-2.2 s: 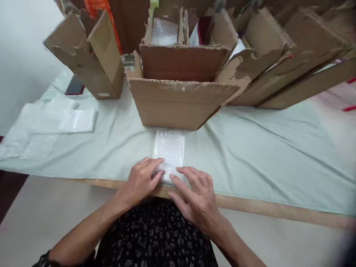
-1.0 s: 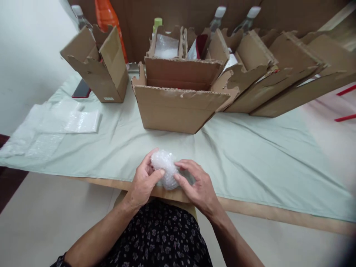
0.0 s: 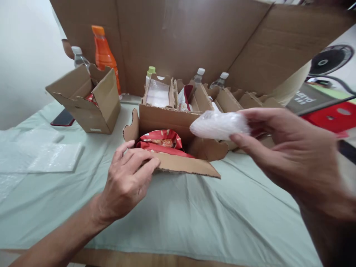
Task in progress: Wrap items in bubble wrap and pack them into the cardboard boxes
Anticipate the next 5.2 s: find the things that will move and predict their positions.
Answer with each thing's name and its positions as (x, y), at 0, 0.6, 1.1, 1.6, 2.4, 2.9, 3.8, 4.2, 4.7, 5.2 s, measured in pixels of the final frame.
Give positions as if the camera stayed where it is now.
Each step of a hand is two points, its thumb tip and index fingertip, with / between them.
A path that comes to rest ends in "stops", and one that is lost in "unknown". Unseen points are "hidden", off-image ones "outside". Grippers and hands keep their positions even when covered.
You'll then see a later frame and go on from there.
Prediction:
bubble wrap sheet: (219, 125) (190, 144) (190, 144) (170, 121) (140, 161) (145, 158) (136, 145) hidden hidden hidden
open cardboard box with red snack bags: (174, 145) (165, 144) (172, 150) (127, 141) (115, 155) (127, 150) (126, 137) (114, 128) (122, 109) (126, 102)
left hand: (148, 162)/(161, 160) (137, 165)/(139, 146) (147, 163)/(139, 144) (95, 178)/(74, 149) (84, 153)/(71, 130) (111, 168)/(107, 146) (117, 172)/(111, 155) (108, 159)/(108, 155) (116, 134)/(116, 134) (123, 136)/(110, 123)
right hand: (232, 130)/(235, 116) (207, 138)/(213, 139) (191, 165)/(191, 165) (174, 164)/(176, 150) (152, 215)/(152, 193) (144, 181)/(147, 167) (141, 167)/(141, 160) (142, 171)/(136, 156) (136, 176)/(130, 174) (137, 174)/(131, 173)

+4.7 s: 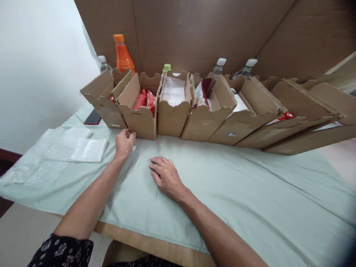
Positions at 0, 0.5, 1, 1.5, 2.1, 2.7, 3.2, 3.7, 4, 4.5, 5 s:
open cardboard box with red snack bags: (140, 108) (143, 101) (141, 95) stops
open cardboard box with snack packets: (106, 98) (106, 98) (106, 98) (98, 100) (99, 144) (164, 170) (184, 138) stops
bubble wrap sheet: (79, 150) (79, 150) (79, 150) (79, 150) (79, 150) (79, 150) (79, 150) (79, 150) (80, 149) (83, 162) (163, 187)
left hand: (135, 132)/(134, 131) (141, 134)/(129, 122) (127, 163)/(126, 151) (117, 167)/(114, 156) (97, 163)/(89, 149) (129, 189)/(129, 173) (146, 160)/(149, 151) (125, 156)/(124, 148) (80, 156)/(72, 150) (107, 179)/(111, 167) (219, 248)/(220, 228)
right hand: (153, 171)/(147, 169) (154, 169)/(148, 167) (154, 164)/(149, 161) (109, 106)/(108, 97) (150, 146)/(147, 147) (195, 202)/(193, 180) (200, 167)/(200, 163) (200, 164)/(201, 168) (200, 164)/(200, 166) (200, 165)/(198, 166) (211, 180)/(206, 176)

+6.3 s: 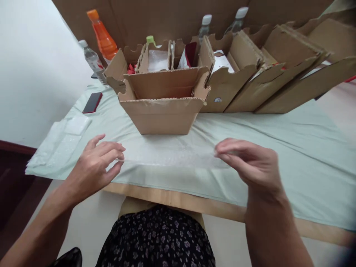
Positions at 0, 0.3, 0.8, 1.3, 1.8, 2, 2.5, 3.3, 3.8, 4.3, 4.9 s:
bubble wrap sheet: (170, 158) (165, 182) (164, 180) (165, 165) (161, 162) (164, 162) (166, 164) (166, 164) (168, 172) stops
left hand: (119, 160)/(121, 164) (128, 206)/(135, 187) (115, 167)/(114, 165) (121, 147)/(121, 139) (154, 164)/(154, 144) (164, 168)/(164, 149) (144, 162)/(140, 146) (140, 192)/(143, 167) (125, 168)/(124, 168) (130, 165)/(130, 154) (127, 164)/(123, 168)
right hand: (217, 156)/(215, 153) (223, 212)/(212, 197) (198, 157)/(198, 155) (209, 149)/(210, 147) (177, 159)/(180, 137) (165, 164)/(165, 147) (190, 161)/(194, 145) (221, 188)/(211, 183) (236, 181)/(231, 188) (223, 182)/(223, 167) (214, 176)/(216, 163)

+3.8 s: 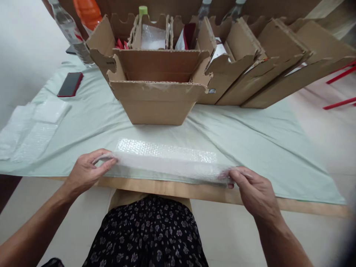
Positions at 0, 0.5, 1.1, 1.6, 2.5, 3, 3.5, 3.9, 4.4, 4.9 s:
bubble wrap sheet: (167, 162) (167, 160) (167, 163) (164, 181) (157, 185) (154, 159) (157, 154) stops
left hand: (117, 159)/(116, 159) (122, 155)/(121, 144) (119, 155)/(115, 159) (143, 129)/(147, 129) (158, 147)/(167, 143) (137, 183)/(148, 158) (145, 174)/(150, 169) (148, 187)/(151, 177) (145, 184)/(152, 178) (146, 170)/(149, 164)
right hand: (229, 168)/(222, 175) (214, 169)/(214, 156) (206, 164)/(207, 152) (178, 231)/(172, 202) outside/(144, 232) (168, 195)/(161, 164) (160, 180)/(157, 165) (159, 190)/(155, 178) (164, 185)/(156, 177) (168, 178)/(163, 171)

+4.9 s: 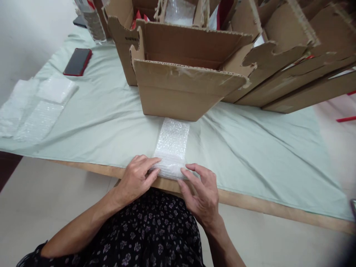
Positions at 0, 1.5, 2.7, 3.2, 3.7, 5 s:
open cardboard box with snack packets: (185, 72) (185, 72) (186, 78) (184, 77) (183, 67) (178, 73)
bubble wrap sheet: (171, 151) (165, 165) hidden (205, 73) hidden (206, 70)
left hand: (157, 166)/(161, 160) (162, 167)/(159, 149) (155, 91)/(167, 84) (154, 104)/(166, 98) (154, 106)/(156, 81) (137, 118)/(120, 89)

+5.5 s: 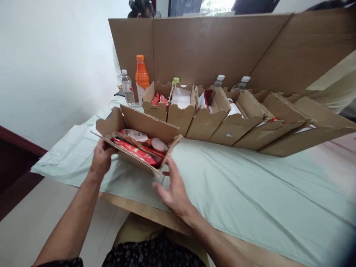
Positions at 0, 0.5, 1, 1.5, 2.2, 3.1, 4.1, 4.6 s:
open cardboard box with snack packets: (139, 141) (123, 128) (132, 108) (134, 105) stops
bubble wrap sheet: (159, 145) (136, 133) (139, 103) hidden hidden hidden hidden hidden
left hand: (119, 146)/(115, 136) (129, 160)/(120, 147) (129, 128)/(128, 119) (135, 127)/(131, 123) (136, 129)/(131, 125) (169, 204)/(181, 194) (209, 172)/(215, 173) (209, 172)/(213, 173)
right hand: (154, 181)/(162, 154) (155, 162)/(151, 154) (156, 161)/(153, 158) (157, 159)/(153, 158) (154, 161)/(151, 159) (251, 218)/(240, 208) unknown

